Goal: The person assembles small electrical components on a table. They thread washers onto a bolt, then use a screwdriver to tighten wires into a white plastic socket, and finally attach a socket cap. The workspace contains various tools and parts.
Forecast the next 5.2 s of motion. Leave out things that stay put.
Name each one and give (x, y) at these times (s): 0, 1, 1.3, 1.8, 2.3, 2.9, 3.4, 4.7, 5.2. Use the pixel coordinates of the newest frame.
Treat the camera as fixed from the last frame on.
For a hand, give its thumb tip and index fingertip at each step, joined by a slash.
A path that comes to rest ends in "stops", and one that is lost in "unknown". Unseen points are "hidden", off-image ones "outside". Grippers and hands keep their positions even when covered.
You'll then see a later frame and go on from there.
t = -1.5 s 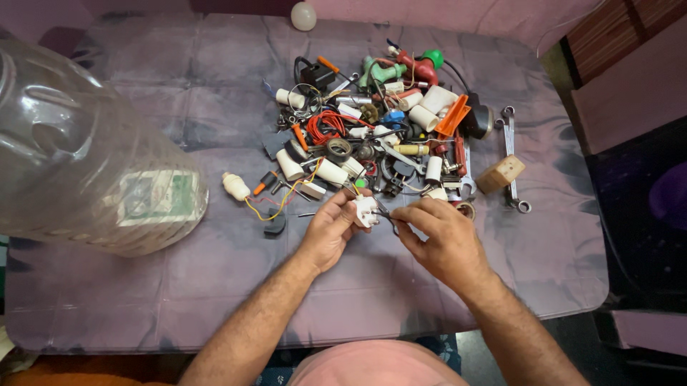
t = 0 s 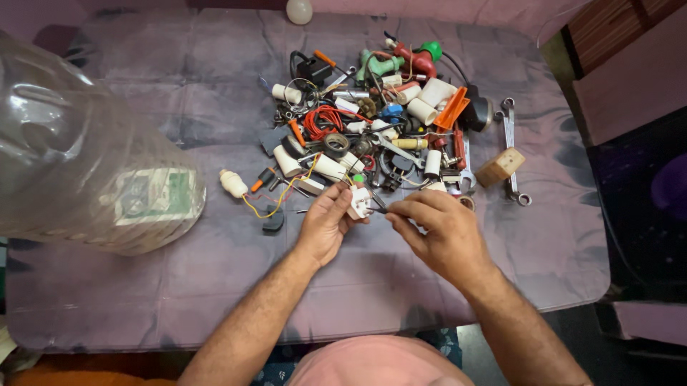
white plug body with wires: (360, 203) (360, 204) (360, 204) (361, 205) (358, 203) (362, 202) (372, 208) (378, 239) (375, 237)
white plug cover: hidden hidden hidden hidden hidden hidden (358, 217) (337, 236) (331, 230)
left hand: (345, 192)/(358, 189) (345, 193)/(359, 189) (345, 192)/(359, 189) (351, 196)/(360, 190) (349, 195)/(355, 191) (345, 191)/(353, 189) (349, 195)/(364, 190) (346, 232)/(335, 213) (333, 289)/(342, 259)
right hand: (390, 218)/(393, 208) (383, 217)/(381, 207) (382, 217)/(381, 207) (380, 215)/(389, 209) (377, 219)/(380, 204) (399, 204)/(389, 190) (369, 231)/(373, 190) (374, 263)/(382, 226) (385, 265)/(390, 224)

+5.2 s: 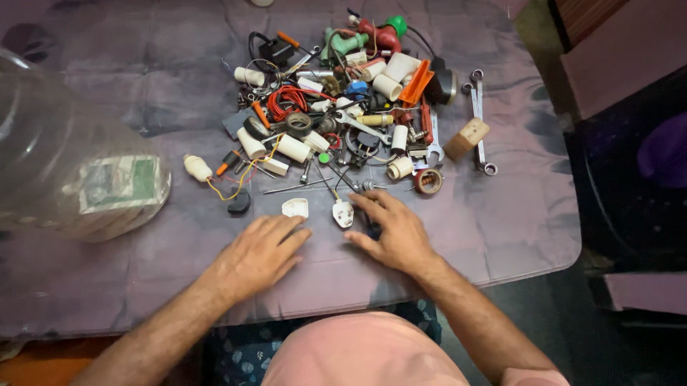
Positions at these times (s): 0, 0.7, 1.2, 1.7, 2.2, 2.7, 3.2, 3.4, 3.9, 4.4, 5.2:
white plug body with wires: (342, 213) (342, 213) (343, 204) (336, 203) (338, 207) (335, 210) (334, 202) (332, 204) (325, 216) (332, 198) (291, 197)
white plug cover: (295, 208) (295, 208) (299, 202) (319, 210) (322, 215) (317, 216) (304, 208) stops
left hand: (299, 261)/(306, 231) (307, 224)/(293, 191) (304, 216)/(288, 185) (330, 223)/(318, 191) (333, 221)/(323, 193) (334, 225)/(326, 196) (311, 221)/(302, 192) (307, 225)/(297, 193) (319, 227)/(320, 205) (319, 202)/(326, 196) (274, 196)/(283, 196)
right hand: (349, 236)/(353, 195) (349, 226)/(354, 193) (344, 220)/(348, 189) (331, 222)/(343, 191) (331, 224)/(350, 199) (347, 227)/(347, 184) (338, 221)/(337, 189) (337, 223)/(336, 192) (335, 232)/(330, 203) (345, 200)/(341, 198) (363, 190)/(353, 183)

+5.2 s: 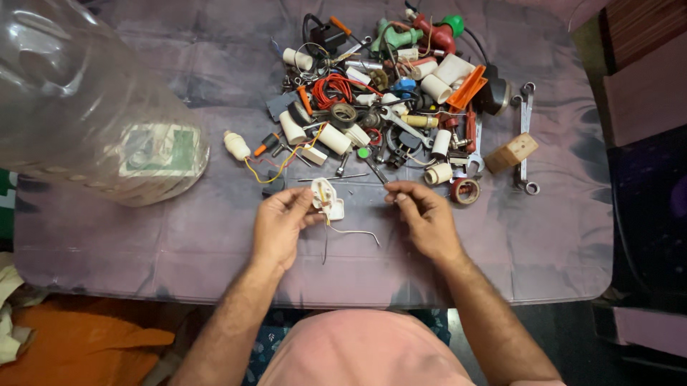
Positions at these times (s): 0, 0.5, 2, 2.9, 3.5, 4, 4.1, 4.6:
white plug body with wires: (323, 194) (345, 211) (323, 207) (320, 209) (317, 207) (315, 207) (313, 208) (308, 207)
steel ring spanner: (524, 142) (524, 142) (524, 142) (524, 142) (524, 142) (525, 136) (537, 135) (547, 137)
left hand: (308, 192)/(317, 193) (330, 209)/(338, 210) (307, 208)/(315, 211) (306, 206)/(311, 208) (303, 205)/(309, 207) (303, 205)/(308, 207) (301, 205)/(306, 206) (295, 204)/(300, 206)
right hand: (399, 196)/(388, 187) (380, 220)/(371, 207) (362, 222)/(365, 203) (420, 200)/(429, 162) (522, 169)/(540, 162) (521, 169)/(529, 161) (532, 167)/(543, 160) (539, 165)/(548, 163)

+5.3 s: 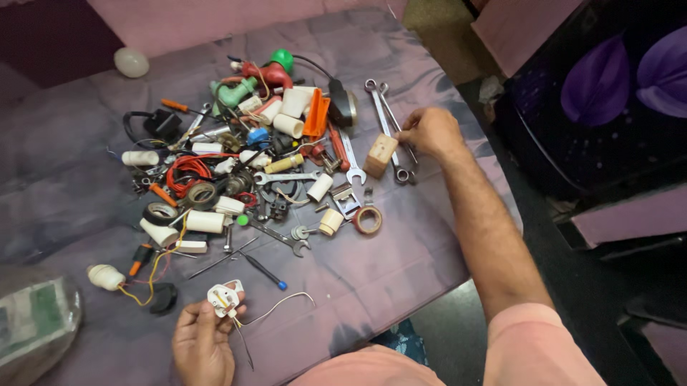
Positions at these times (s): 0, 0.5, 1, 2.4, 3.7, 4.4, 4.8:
steel ring spanner: (396, 129) (399, 124) (398, 125) (424, 115) stops
steel ring spanner: (385, 128) (385, 128) (384, 126) (415, 120) stops
wooden block: (380, 154) (380, 154) (380, 154) (380, 154) (475, 131) (471, 144) (468, 142)
right hand: (399, 137)/(409, 130) (401, 130)/(405, 126) (377, 132)/(395, 122) (423, 105)/(426, 94) (453, 140)/(487, 112) (451, 163)/(456, 155) (390, 184)/(392, 171)

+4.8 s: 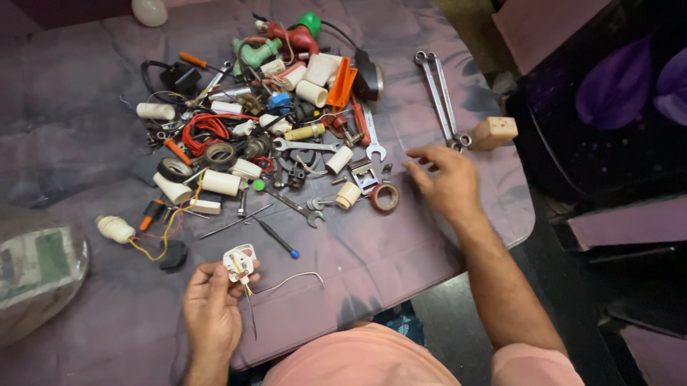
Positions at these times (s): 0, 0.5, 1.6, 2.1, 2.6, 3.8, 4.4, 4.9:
silver open-ended wrench: (370, 129) (375, 129) (422, 126) (413, 134) stops
right hand: (409, 164)/(413, 151) (375, 151)/(386, 127) (419, 148)/(432, 137) (332, 202)/(330, 178) (314, 227)/(311, 214) (261, 247)/(257, 224) (272, 253)/(270, 237) (296, 251)/(289, 234)

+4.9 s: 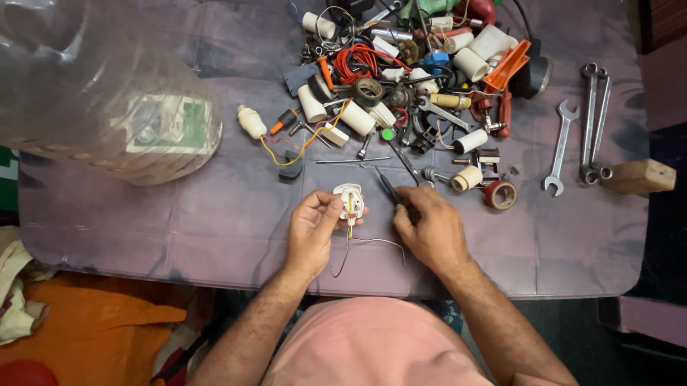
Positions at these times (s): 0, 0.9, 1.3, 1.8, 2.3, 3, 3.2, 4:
small black screwdriver with blue cap: (390, 190) (385, 227) (379, 225) (371, 218) (375, 226) (370, 226) (364, 226) (399, 209)
right hand: (401, 210)/(400, 191) (389, 232)/(392, 220) (381, 232)/(385, 219) (372, 225)/(378, 217) (378, 236)/(380, 222) (373, 234)/(375, 221) (369, 236)/(369, 225) (407, 221)/(409, 208)

